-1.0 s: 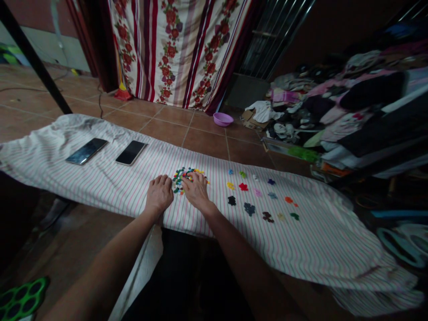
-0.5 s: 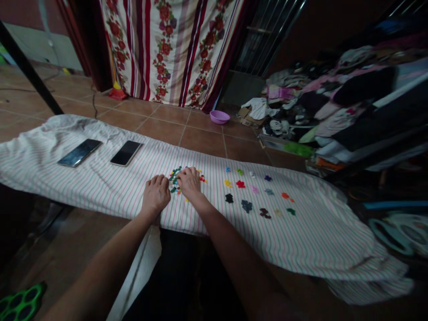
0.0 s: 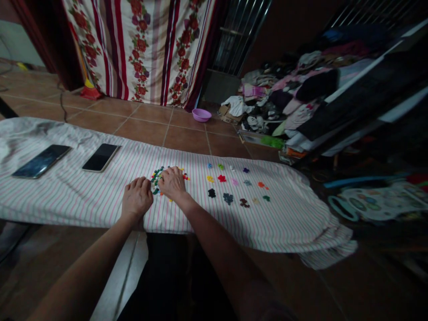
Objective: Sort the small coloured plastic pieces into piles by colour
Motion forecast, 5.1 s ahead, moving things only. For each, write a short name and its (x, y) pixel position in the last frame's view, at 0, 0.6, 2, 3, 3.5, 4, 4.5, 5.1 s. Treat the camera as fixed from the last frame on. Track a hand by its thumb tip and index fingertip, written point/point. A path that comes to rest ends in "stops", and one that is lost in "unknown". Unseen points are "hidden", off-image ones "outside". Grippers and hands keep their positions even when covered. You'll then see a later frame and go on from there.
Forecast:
right hand: (162, 179)/(162, 178) (193, 175)/(191, 178) (263, 199)/(262, 197) (263, 197)/(259, 192) (195, 187)/(188, 183) (173, 190)/(167, 188) stops

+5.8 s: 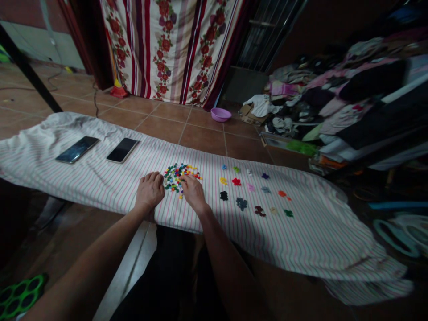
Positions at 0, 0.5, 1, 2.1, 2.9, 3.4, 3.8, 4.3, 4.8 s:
small green plastic piece: hidden (184, 177) (194, 175) hidden (290, 217) hidden hidden hidden hidden
right hand: (182, 182)/(177, 180) (186, 180)/(182, 180) (196, 178)/(192, 180) (287, 200)/(289, 199) (293, 222)/(291, 218) (295, 222)/(296, 217) (275, 206)/(275, 200) (200, 199)/(195, 198) (186, 194)/(185, 191)

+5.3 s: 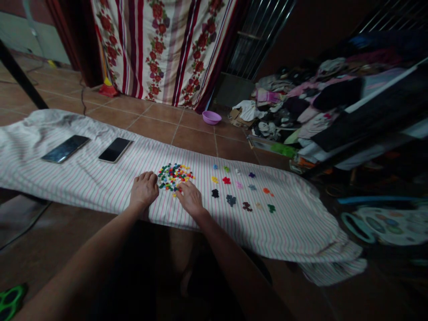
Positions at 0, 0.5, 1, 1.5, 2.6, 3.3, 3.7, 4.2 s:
small green plastic piece: (176, 189) (179, 187) (205, 190) (256, 201) hidden hidden hidden hidden
right hand: (178, 192)/(176, 190) (181, 191)/(178, 188) (205, 193)/(200, 189) (261, 206)/(257, 201) (281, 217)/(278, 212) (215, 184)/(209, 181) (184, 180)/(177, 178) (176, 174)/(173, 174)

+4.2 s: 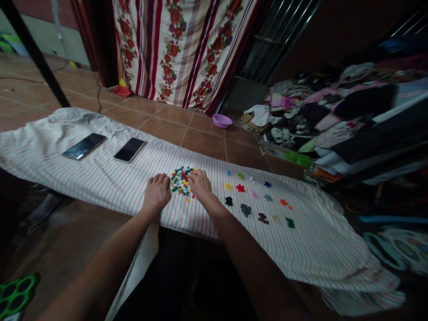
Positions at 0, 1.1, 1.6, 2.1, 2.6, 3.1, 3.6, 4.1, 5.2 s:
small black plastic piece: hidden (184, 177) (204, 181) (228, 195) (228, 196) hidden hidden hidden hidden
right hand: (189, 178)/(185, 177) (188, 179)/(185, 177) (209, 185)/(203, 183) (231, 195)/(226, 193) (231, 196)/(225, 195) (229, 195)/(226, 196) (218, 187)/(214, 188) (193, 177)/(188, 175) (189, 173)/(187, 173)

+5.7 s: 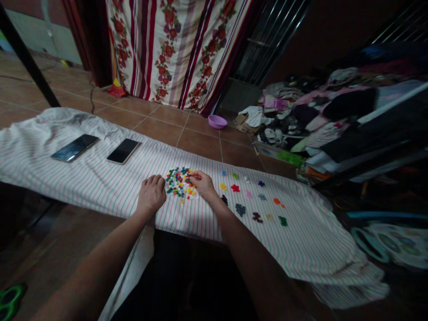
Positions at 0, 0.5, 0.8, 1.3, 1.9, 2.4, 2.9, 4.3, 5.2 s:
small black plastic piece: (189, 176) (208, 178) (225, 185) (221, 193) (220, 194) hidden hidden hidden hidden
right hand: (190, 178)/(189, 176) (209, 181)/(210, 180) (226, 189)/(224, 185) (226, 195)/(219, 194) (228, 197)/(218, 197) (228, 197)/(218, 197) (226, 195)/(217, 198) (189, 171)/(186, 174) (188, 171)/(186, 171)

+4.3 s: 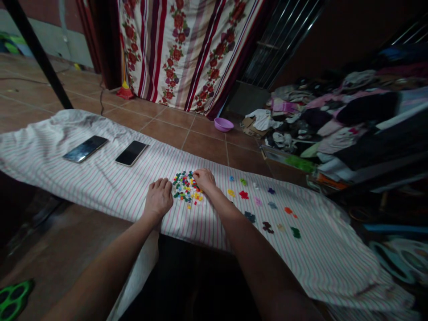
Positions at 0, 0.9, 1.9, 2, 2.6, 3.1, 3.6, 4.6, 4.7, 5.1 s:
small grey plastic piece: hidden (193, 172) (240, 198) (244, 203) (246, 211) hidden hidden hidden hidden hidden
right hand: (196, 175)/(192, 178) (194, 175)/(193, 175) (242, 202)/(237, 199) (247, 207)/(242, 204) (254, 216)/(244, 210) (249, 208)/(240, 203) (217, 193)/(211, 192) (192, 171)/(188, 171) stops

